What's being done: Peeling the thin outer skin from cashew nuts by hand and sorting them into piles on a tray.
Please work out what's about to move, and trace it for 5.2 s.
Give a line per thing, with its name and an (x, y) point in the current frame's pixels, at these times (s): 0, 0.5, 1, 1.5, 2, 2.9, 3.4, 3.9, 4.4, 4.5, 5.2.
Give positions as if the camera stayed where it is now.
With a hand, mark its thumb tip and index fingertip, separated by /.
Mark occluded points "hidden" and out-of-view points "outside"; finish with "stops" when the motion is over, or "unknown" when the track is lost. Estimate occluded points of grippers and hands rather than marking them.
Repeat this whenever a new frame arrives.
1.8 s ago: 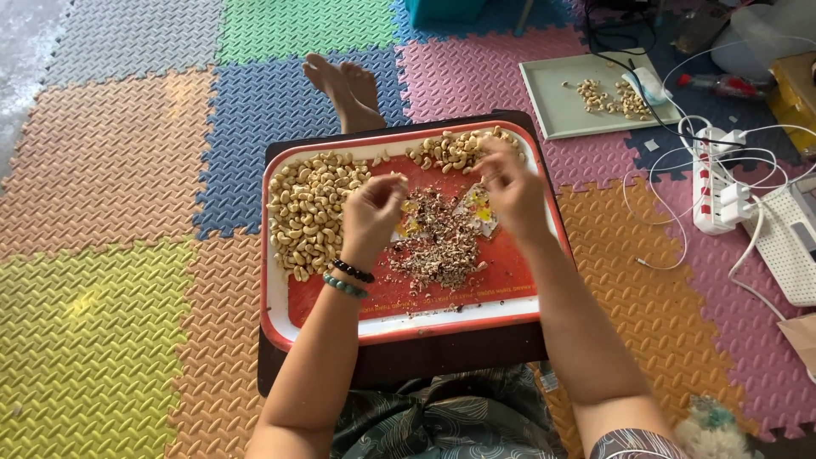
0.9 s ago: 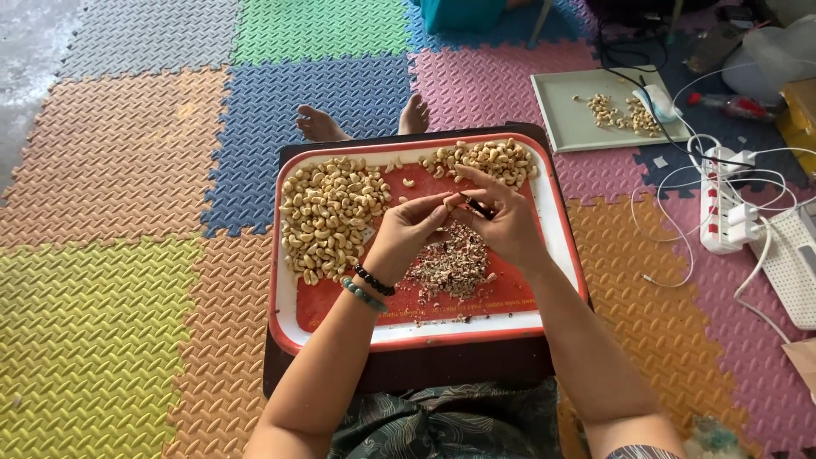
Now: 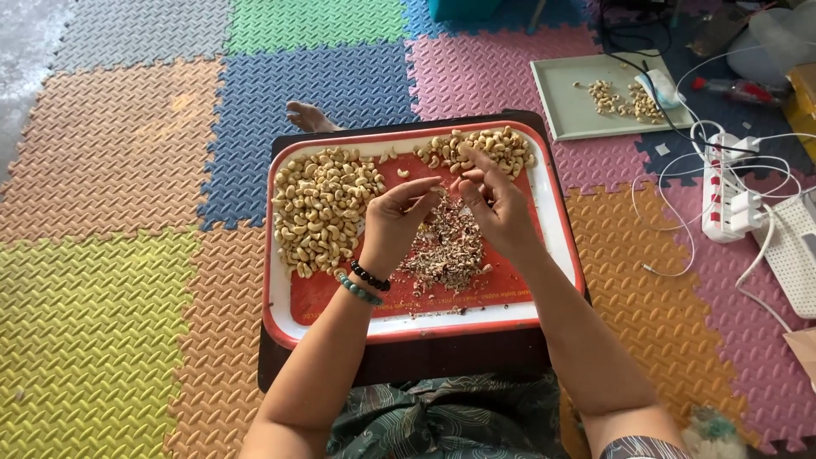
small black-handled knife: (486, 195) (478, 205) (477, 206) (481, 200) (477, 206) stops
right hand: (460, 185)/(463, 151) (449, 196)/(447, 166) (447, 196)/(439, 182) (454, 187)/(449, 177) (446, 195)/(442, 180) (442, 202)/(441, 187) (446, 190)/(440, 181) stops

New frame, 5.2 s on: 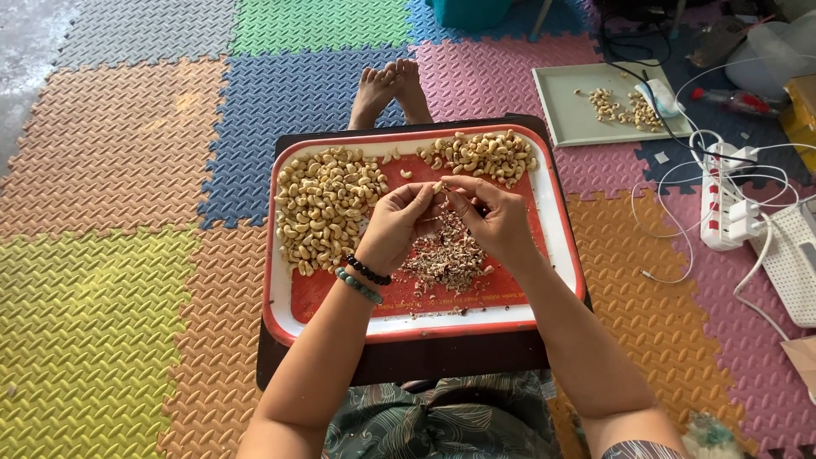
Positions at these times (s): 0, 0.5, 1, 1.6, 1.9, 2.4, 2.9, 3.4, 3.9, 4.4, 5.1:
small black-handled knife: (481, 208) (480, 210) (508, 188) (535, 167) (551, 197) (477, 196) (477, 206) (476, 209) (496, 215) (477, 208) (478, 204)
cashew nut: hidden hidden hidden (369, 175) (413, 191) (445, 197) (437, 187) (440, 194) (439, 192) (439, 188) (439, 184)
left hand: (427, 186)/(437, 187) (430, 193)/(428, 188) (432, 194)/(429, 193) (377, 177)/(369, 168) (417, 194)/(417, 186) (434, 196)/(438, 186) (426, 192)/(430, 180) (431, 199)/(433, 183) (436, 200)/(433, 186) (432, 194)/(434, 181) (429, 190)/(434, 184)
right hand: (447, 193)/(443, 178) (446, 194)/(443, 179) (448, 195)/(441, 181) (522, 170)/(527, 138) (512, 185)/(506, 149) (452, 195)/(465, 154) (449, 198)/(441, 179) (447, 202)/(441, 185) (448, 197)/(439, 186) (448, 199)/(444, 180) (450, 194)/(443, 176)

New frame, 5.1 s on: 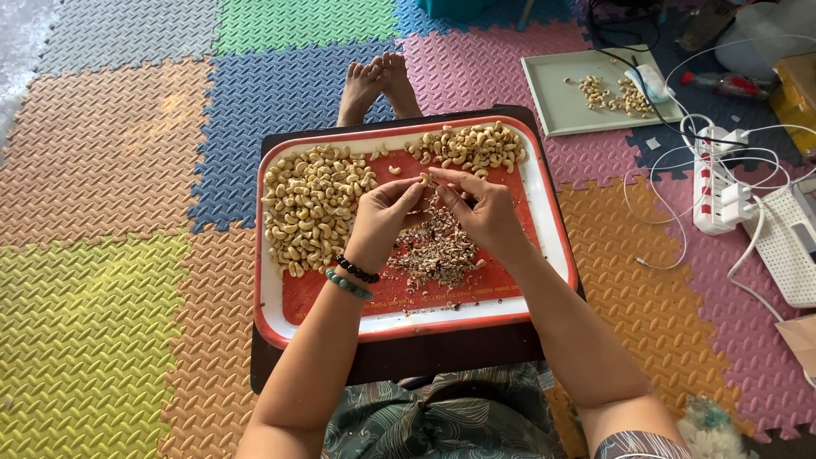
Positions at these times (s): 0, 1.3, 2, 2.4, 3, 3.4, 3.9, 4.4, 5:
small black-handled knife: (465, 196) (464, 199) (470, 193) (465, 201) (466, 201) (493, 192) (520, 183) (464, 190) (465, 197)
cashew nut: (426, 179) (426, 182) (426, 184) (425, 187) (428, 190) (504, 150) hidden hidden hidden
cashew nut: hidden hidden hidden hidden hidden hidden (406, 182) (437, 191) (434, 190)
left hand: (416, 185)/(422, 178) (422, 187)/(425, 183) (420, 189)/(421, 175) (419, 188)/(421, 180) (418, 186)/(422, 185) (397, 174)/(395, 170) (408, 188)/(405, 173) (430, 201)/(431, 188) (425, 195)/(426, 190)
right hand: (437, 188)/(429, 170) (433, 187)/(424, 176) (443, 185)/(438, 169) (435, 195)/(429, 183) (434, 194)/(428, 182) (501, 141)/(517, 107) (481, 182)/(484, 136) (432, 205)/(441, 147) (433, 201)/(441, 161)

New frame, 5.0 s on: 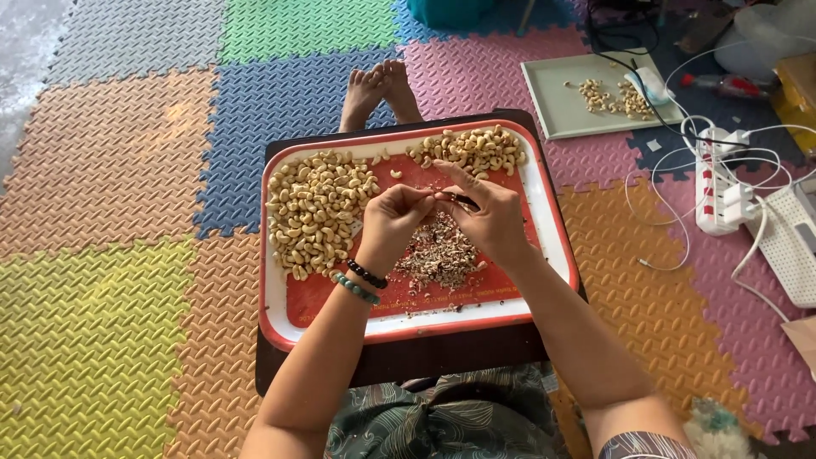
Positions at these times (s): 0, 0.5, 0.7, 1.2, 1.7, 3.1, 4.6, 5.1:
small black-handled knife: (465, 203) (477, 194) (472, 194) (480, 188) (465, 198) (477, 189) stops
left hand: (426, 200)/(427, 195) (421, 191)/(427, 182) (425, 195)/(427, 191) (427, 196)/(427, 180) (426, 198)/(428, 188) (424, 196)/(431, 177) (427, 201)/(428, 194) (427, 202)/(427, 193)
right hand: (434, 206)/(441, 167) (444, 192)/(463, 138) (435, 196)/(457, 134) (450, 188)/(469, 134) (435, 199)/(448, 145) (440, 196)/(467, 132) (441, 196)/(458, 140) (442, 197)/(458, 144)

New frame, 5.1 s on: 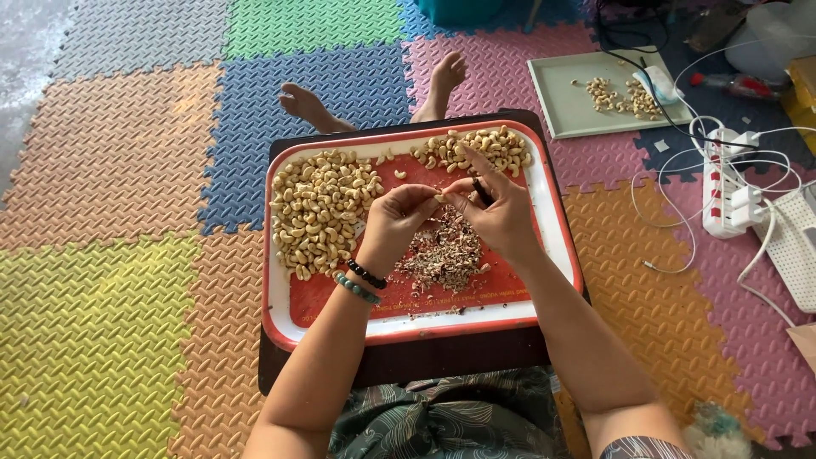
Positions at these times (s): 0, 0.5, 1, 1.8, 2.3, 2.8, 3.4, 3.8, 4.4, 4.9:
small black-handled knife: (482, 193) (477, 203) (475, 205) (480, 202) (557, 175) (503, 184) (487, 203) (479, 208) (473, 215) (475, 218)
cashew nut: (439, 196) (435, 183) (438, 185) (440, 184) (541, 165) hidden hidden hidden hidden hidden
cashew nut: hidden hidden hidden hidden (411, 197) (437, 195) (431, 190) (441, 191) (439, 195) (435, 196)
left hand: (432, 202)/(432, 193) (429, 191)/(428, 181) (434, 196)/(431, 187) (429, 194)/(430, 186) (408, 195)/(410, 184) (436, 207)/(437, 182) (425, 192)/(427, 181) (433, 202)/(435, 186) stops
right hand: (448, 197)/(465, 144) (451, 195)/(441, 174) (449, 196)/(442, 173) (454, 189)/(446, 174) (541, 174)/(551, 135) (470, 189)/(482, 143) (464, 194)/(458, 169) (453, 201)/(447, 182) (445, 208)/(443, 189) (446, 207)/(438, 189)

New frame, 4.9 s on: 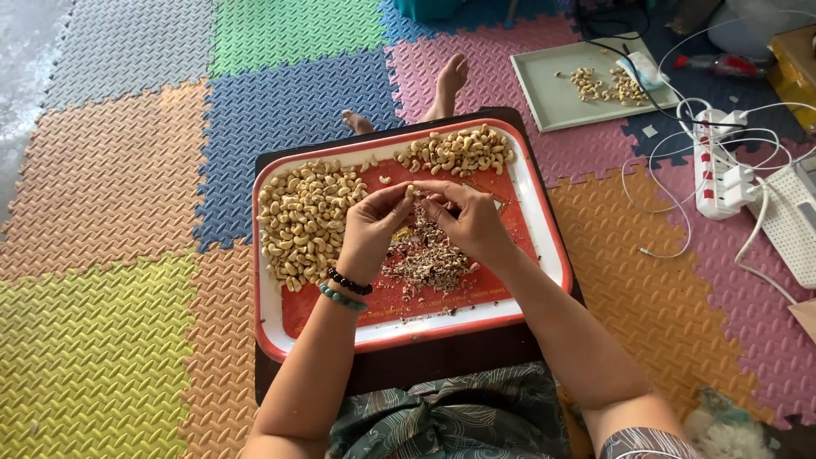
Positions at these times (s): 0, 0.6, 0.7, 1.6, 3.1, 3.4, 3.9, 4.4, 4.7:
small black-handled knife: (451, 209) (470, 213) (453, 201) (454, 200) (451, 199) (462, 192) (456, 210) (476, 209) (475, 213)
cashew nut: (412, 190) (414, 187) (414, 187) (412, 189) (423, 202) (411, 192) stops
left hand: (411, 201)/(408, 184) (412, 196)/(412, 186) (409, 194)/(412, 185) (417, 196)/(407, 185) (424, 206)/(428, 192) (402, 193)/(403, 180) stops
right hand: (422, 200)/(413, 183) (419, 195)/(412, 177) (424, 195)/(418, 174) (423, 191)/(416, 175) (428, 209)/(432, 164) (443, 185)/(434, 158) (425, 204)/(417, 175) (423, 196)/(412, 186) (429, 197)/(416, 187)

